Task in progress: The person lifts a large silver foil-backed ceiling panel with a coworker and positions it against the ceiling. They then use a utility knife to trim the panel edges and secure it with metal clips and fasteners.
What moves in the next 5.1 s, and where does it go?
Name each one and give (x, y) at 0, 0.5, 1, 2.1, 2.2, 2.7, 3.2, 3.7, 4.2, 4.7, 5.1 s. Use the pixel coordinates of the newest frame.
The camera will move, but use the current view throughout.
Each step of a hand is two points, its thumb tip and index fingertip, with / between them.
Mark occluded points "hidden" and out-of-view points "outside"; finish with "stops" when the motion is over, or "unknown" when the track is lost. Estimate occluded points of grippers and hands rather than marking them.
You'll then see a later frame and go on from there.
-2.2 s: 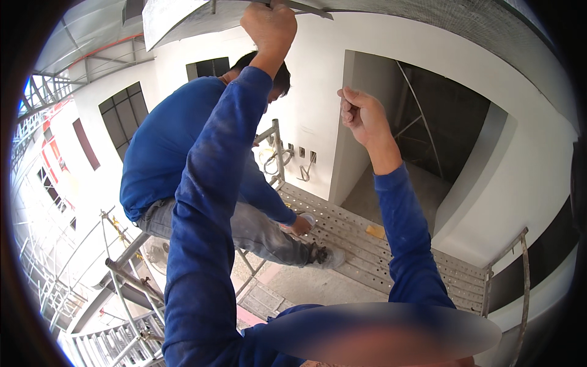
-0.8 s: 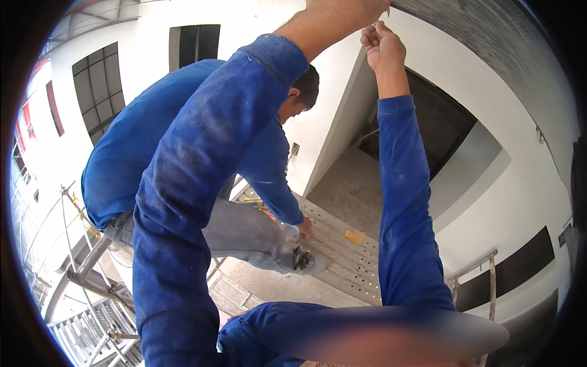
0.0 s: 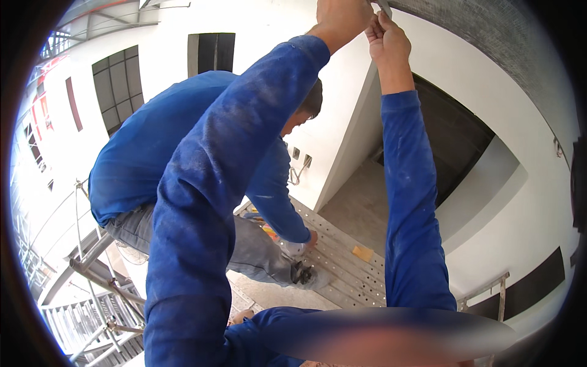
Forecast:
grey metal angle bar: (382, 6) (382, 0) outside outside outside (386, 1) (386, 0) outside outside outside outside
left hand: outside outside (371, 4)/(369, 1) outside outside (366, 0)/outside (365, 4)/(361, 5) (361, 27)/(356, 33) (329, 55)/(326, 59) (334, 69)/(332, 72) (332, 72)/(330, 74)
right hand: (383, 17)/(379, 14) (385, 16)/(379, 11) (387, 15)/(383, 12) (393, 14)/(385, 13) (393, 14)/(386, 14) (398, 13)/(388, 9) (397, 13)/(389, 9) (395, 13)/(390, 10) (395, 12)/(392, 11) stops

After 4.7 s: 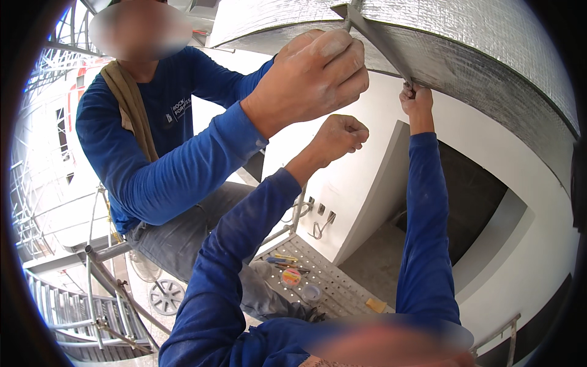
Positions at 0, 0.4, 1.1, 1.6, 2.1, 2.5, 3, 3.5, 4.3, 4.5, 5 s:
grey metal angle bar: (378, 39) (372, 38) (367, 38) (369, 36) (371, 35) (371, 37) (372, 37) (372, 38) (408, 71) (409, 73) (409, 79)
left hand: (367, 134)/(365, 136) (366, 137)/(364, 138) (378, 106)/(369, 103) (390, 49)/(385, 55) (391, 48)/(386, 58) (390, 51)/(384, 50) (392, 48)/(384, 50) (392, 53)/(380, 47) (392, 42)/(386, 42) stops
right hand: (413, 83)/(411, 81) (412, 80)/(410, 80) (411, 79)/(409, 80) (411, 78)/(408, 80) (411, 78)/(408, 80) (410, 78)/(408, 80) (412, 79)/(408, 80) (411, 79)/(408, 80) (414, 87)/(406, 84) (411, 91)/(400, 86) (405, 93)/(397, 88)

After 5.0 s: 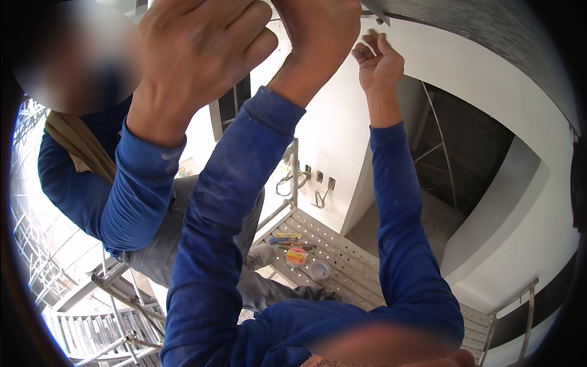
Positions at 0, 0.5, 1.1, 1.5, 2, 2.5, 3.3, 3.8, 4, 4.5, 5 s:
right hand: (381, 34)/(370, 30) (373, 32)/(368, 23) (376, 29)/(375, 21) (377, 25)/(374, 20) (369, 23)/(361, 17) (377, 21)/(374, 20) stops

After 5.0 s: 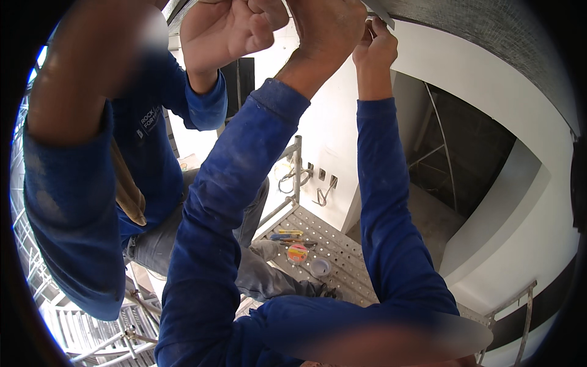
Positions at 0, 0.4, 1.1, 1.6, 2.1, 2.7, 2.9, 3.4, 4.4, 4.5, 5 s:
grey metal angle bar: (378, 11) (379, 20) (375, 16) (376, 21) hidden hidden hidden (389, 24) stops
left hand: outside outside outside outside (380, 6)/(367, 18) (379, 12)/(367, 23) (380, 7)/(368, 21) (380, 13)/(370, 26) (379, 11)/(367, 22) (379, 10)/(367, 21) (383, 10)/(372, 18)
right hand: (379, 23)/(378, 18) (377, 32)/(382, 25) (378, 32)/(383, 22) (386, 23)/(380, 18) (369, 25)/(374, 23) (375, 22)/(374, 18) (369, 21)/(367, 19) (378, 31)/(373, 20) (381, 34)/(378, 20) (384, 30)/(379, 18) (371, 12)/(369, 22)

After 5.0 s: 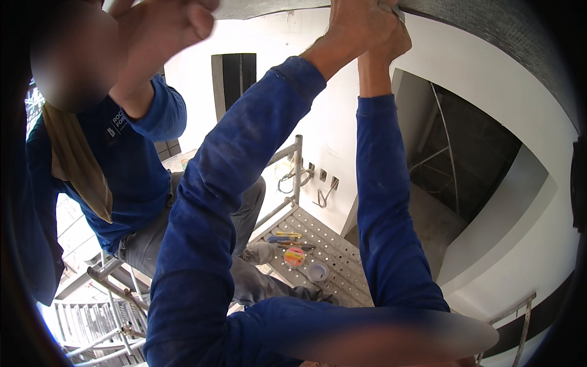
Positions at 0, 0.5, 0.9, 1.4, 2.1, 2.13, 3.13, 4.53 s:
grey metal angle bar: (400, 13) (396, 9) (396, 7) outside outside outside outside outside
left hand: outside/(378, 8) outside/(381, 8) (392, 0)/(377, 9) outside/(384, 6) (394, 17)/(399, 21) (394, 18)/(400, 21) (398, 14)/(400, 18) (396, 14)/(400, 21)
right hand: (377, 2)/(375, 13) (399, 24)/(397, 22) (408, 19)/(399, 12) (408, 16)/(402, 12) (413, 16)/(402, 12) stops

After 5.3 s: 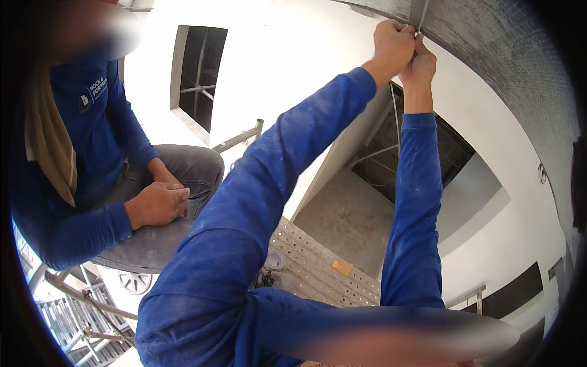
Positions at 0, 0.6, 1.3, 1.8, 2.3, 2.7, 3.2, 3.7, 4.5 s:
right hand: (423, 37)/(409, 29) (422, 35)/(412, 29) (422, 34)/(411, 32) (422, 32)/(409, 33) (422, 34)/(410, 31) (420, 36)/(409, 35) (422, 33)/(410, 36) (421, 49)/(409, 57) (385, 192)/(381, 200)

